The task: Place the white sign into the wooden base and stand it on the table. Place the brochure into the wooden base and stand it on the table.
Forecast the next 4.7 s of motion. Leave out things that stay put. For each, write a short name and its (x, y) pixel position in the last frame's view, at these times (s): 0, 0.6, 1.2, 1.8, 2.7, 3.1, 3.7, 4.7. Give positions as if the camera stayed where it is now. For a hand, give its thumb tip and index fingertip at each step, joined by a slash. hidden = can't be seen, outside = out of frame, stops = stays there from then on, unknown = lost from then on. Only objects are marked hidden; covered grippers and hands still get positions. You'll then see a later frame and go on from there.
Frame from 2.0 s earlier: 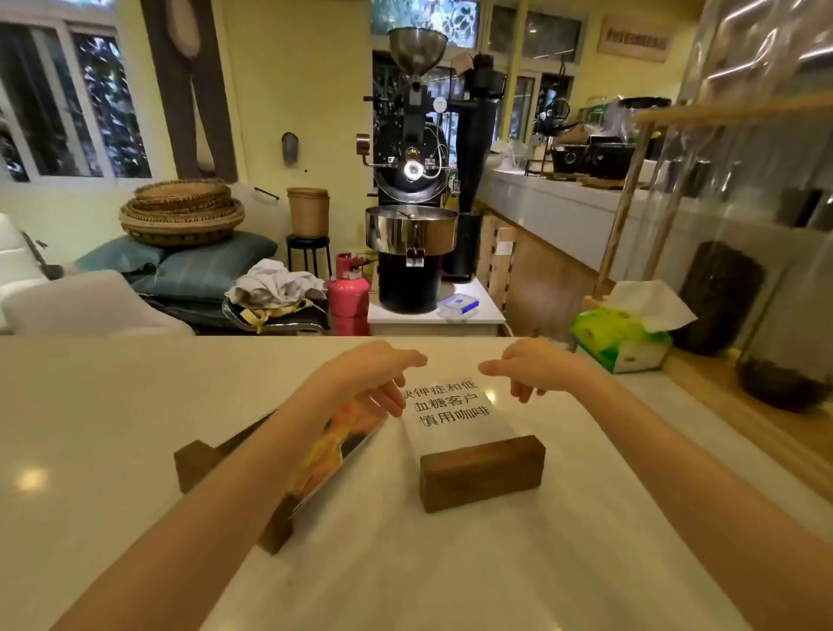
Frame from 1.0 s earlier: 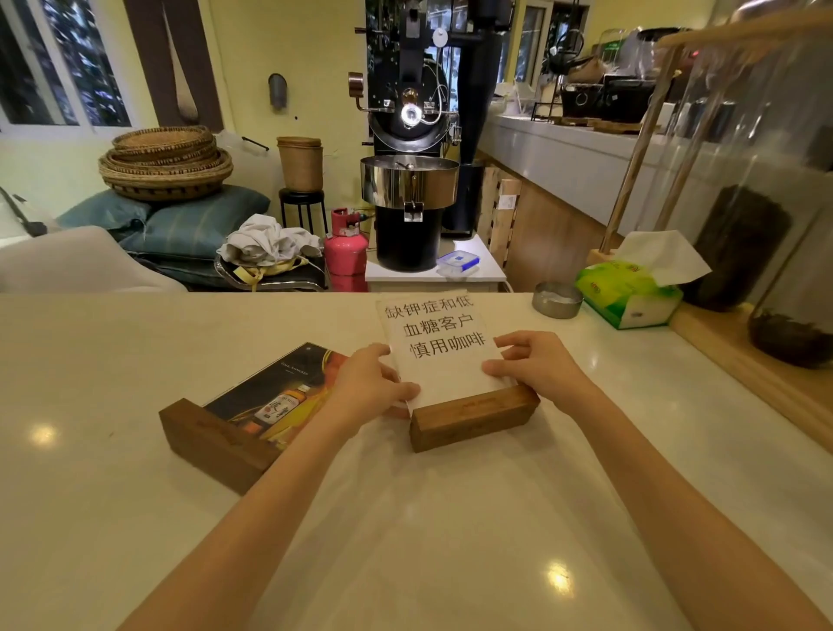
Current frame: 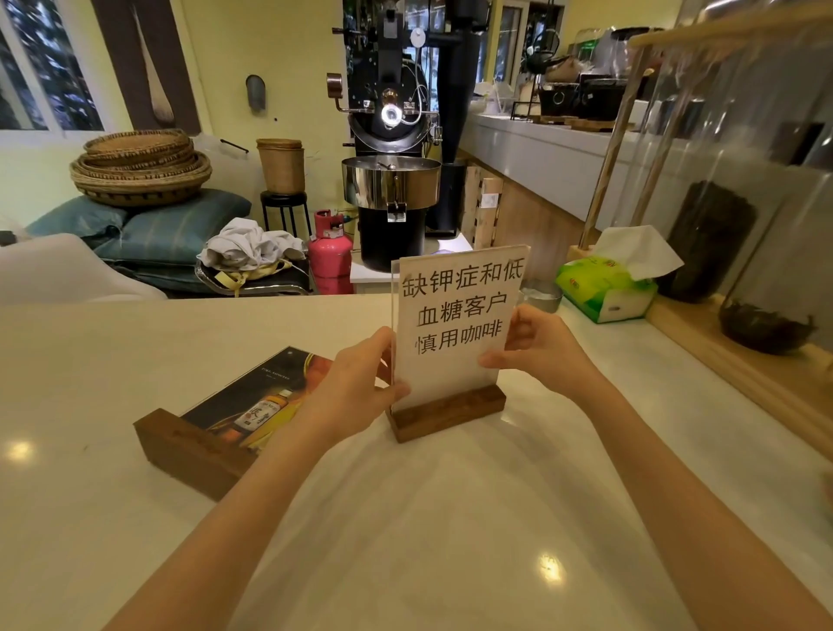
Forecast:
white text sign with wooden base: (454, 341) (450, 342) (450, 342) (450, 342) (450, 342) (450, 342) (450, 342) (478, 342)
black and orange brochure with wooden base: (242, 419) (242, 419) (234, 425) (229, 412) (249, 365) (253, 372) (266, 376) (315, 356)
left hand: (412, 381)/(411, 345) (344, 332)/(348, 312) (229, 387)/(229, 388) (230, 396)/(235, 378) (268, 370)/(255, 338) (269, 382)/(257, 346) (281, 399)/(254, 326) (336, 406)/(276, 307)
right hand: (480, 363)/(489, 328) (443, 325)/(445, 333) (294, 434)/(296, 454) (283, 419)/(290, 415) (320, 401)/(336, 375) (322, 413)/(335, 385) (427, 393)/(435, 379) (501, 374)/(491, 335)

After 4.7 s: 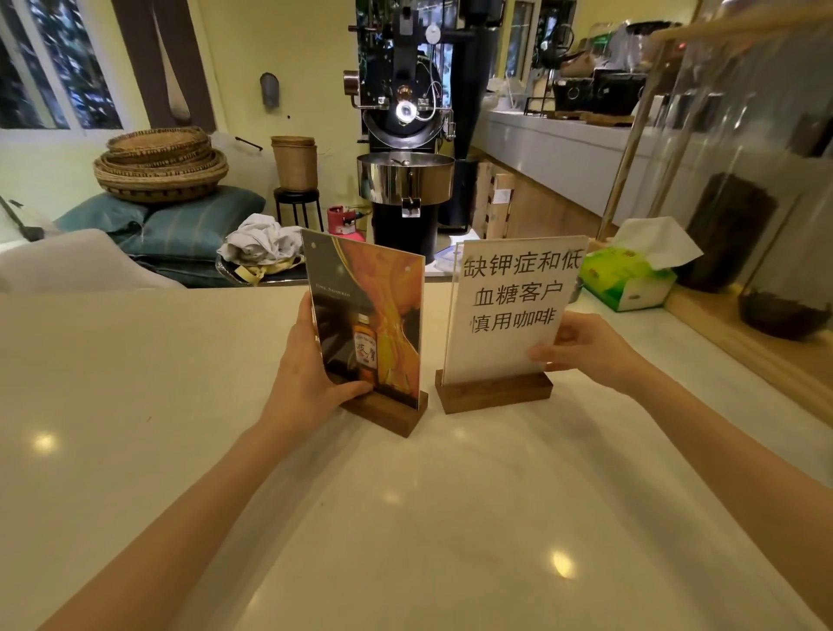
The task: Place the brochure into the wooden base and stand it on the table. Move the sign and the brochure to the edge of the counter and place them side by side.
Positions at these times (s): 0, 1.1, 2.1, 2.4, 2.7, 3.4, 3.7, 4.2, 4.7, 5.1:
white text sign with wooden base: (508, 325) (787, 341) outside stops
black and orange brochure with wooden base: (370, 330) (626, 297) (707, 289) (710, 287) (716, 286) (720, 281) (725, 280) (734, 274) (738, 275) (747, 275)
left hand: (378, 383)/(323, 290) (619, 341)/(590, 253) (688, 330)/(669, 246) (689, 330)/(671, 253) (724, 320)/(691, 277) (685, 342)/(679, 332) (693, 341)/(683, 330) (706, 343)/(697, 327) (711, 343)/(698, 317) (723, 354)/(732, 343)
right hand: (531, 354)/(521, 319) (804, 389)/(800, 356) outside outside outside (756, 224)/(765, 233) (768, 227)/(764, 231) (773, 226)/(773, 235) (776, 222)/(777, 230) (789, 209)/outside

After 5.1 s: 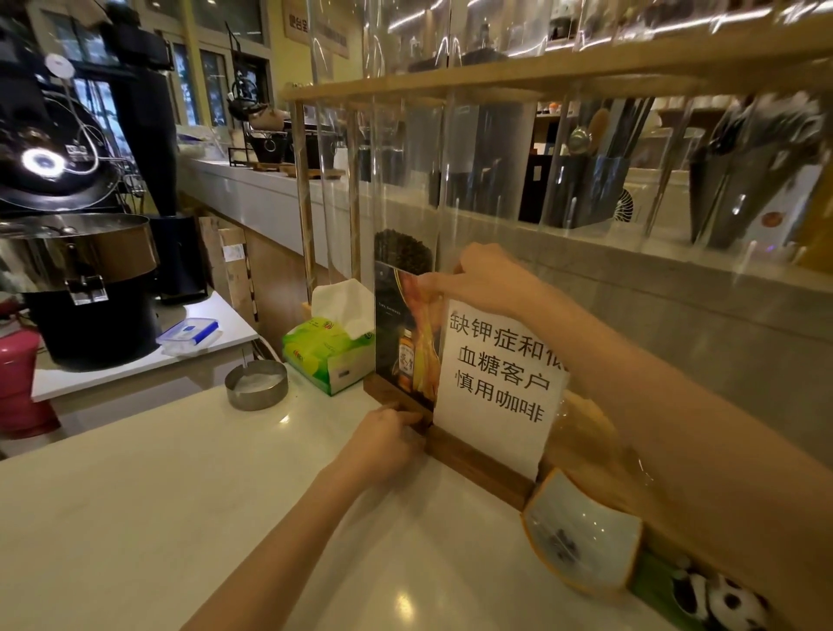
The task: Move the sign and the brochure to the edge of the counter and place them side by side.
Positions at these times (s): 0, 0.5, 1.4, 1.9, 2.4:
left hand: (423, 427)/(430, 406) (476, 519)/(467, 506) (475, 471)/(470, 439) (474, 467)/(472, 439) (465, 458)/(452, 429)
right hand: (417, 278)/(457, 297) (475, 324)/(475, 313) (482, 321)/(484, 309) stops

